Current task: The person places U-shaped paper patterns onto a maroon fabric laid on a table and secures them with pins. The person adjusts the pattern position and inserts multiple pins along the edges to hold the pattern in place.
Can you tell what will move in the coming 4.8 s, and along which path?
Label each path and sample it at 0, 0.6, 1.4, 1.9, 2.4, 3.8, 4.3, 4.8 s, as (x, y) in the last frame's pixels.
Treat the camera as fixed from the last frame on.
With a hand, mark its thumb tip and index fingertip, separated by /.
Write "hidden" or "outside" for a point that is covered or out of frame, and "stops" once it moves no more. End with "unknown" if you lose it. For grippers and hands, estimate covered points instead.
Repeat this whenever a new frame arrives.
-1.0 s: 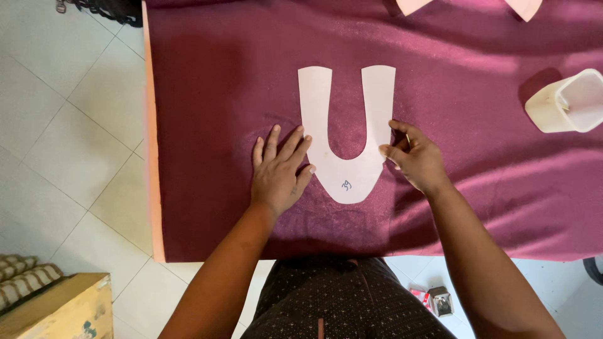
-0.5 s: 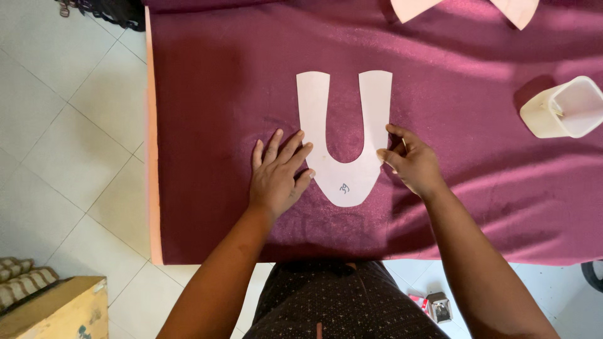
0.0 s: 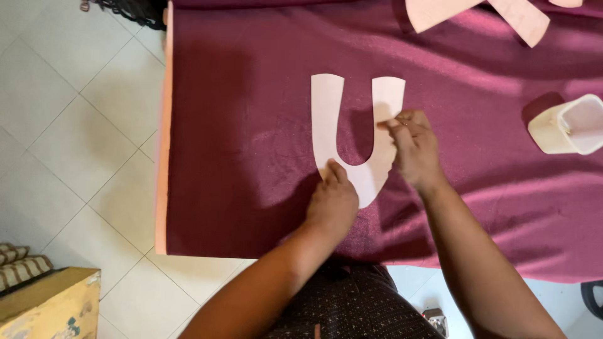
thin pin-like marking stick: (399, 120) (324, 165) (318, 123) (318, 79) (318, 71) (338, 80) (338, 79) (348, 85)
left hand: (341, 191)/(330, 162) (353, 200)/(344, 189) (336, 172)/(334, 147) (329, 164)/(327, 127) (326, 164)/(322, 114) (328, 148)/(314, 103) (329, 152)/(313, 104) (327, 145)/(311, 99)
right hand: (386, 124)/(378, 126) (327, 162)/(325, 159) (323, 114)/(321, 113) (317, 83)/(319, 80) (315, 74)/(316, 71) (339, 80)/(339, 75) (337, 77)/(337, 73) (349, 82)/(349, 78)

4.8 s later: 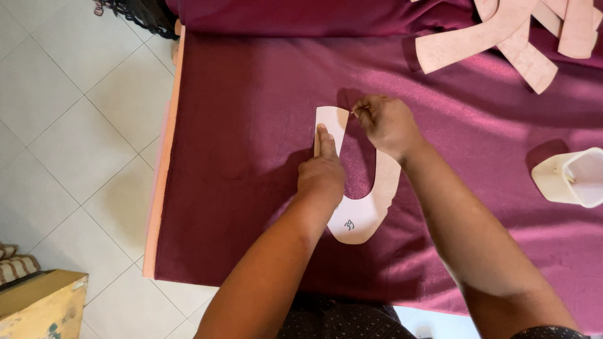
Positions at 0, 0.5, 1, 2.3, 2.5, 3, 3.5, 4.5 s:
thin pin-like marking stick: (354, 112) (347, 136) hidden (384, 169) (378, 190) hidden hidden (375, 151)
left hand: (329, 168)/(317, 122) (314, 189)/(326, 133) (323, 202)/(326, 133) (326, 208)/(323, 132) (327, 208)/(324, 132) (324, 207)/(325, 132) (324, 182)/(323, 136) (324, 196)/(371, 154)
right hand: (356, 110)/(356, 105) (348, 132)/(346, 129) (348, 178)/(343, 172) (381, 172)/(381, 170) (381, 185)/(380, 185) (361, 205)/(360, 200) (365, 196)/(363, 196) (380, 142)/(378, 140)

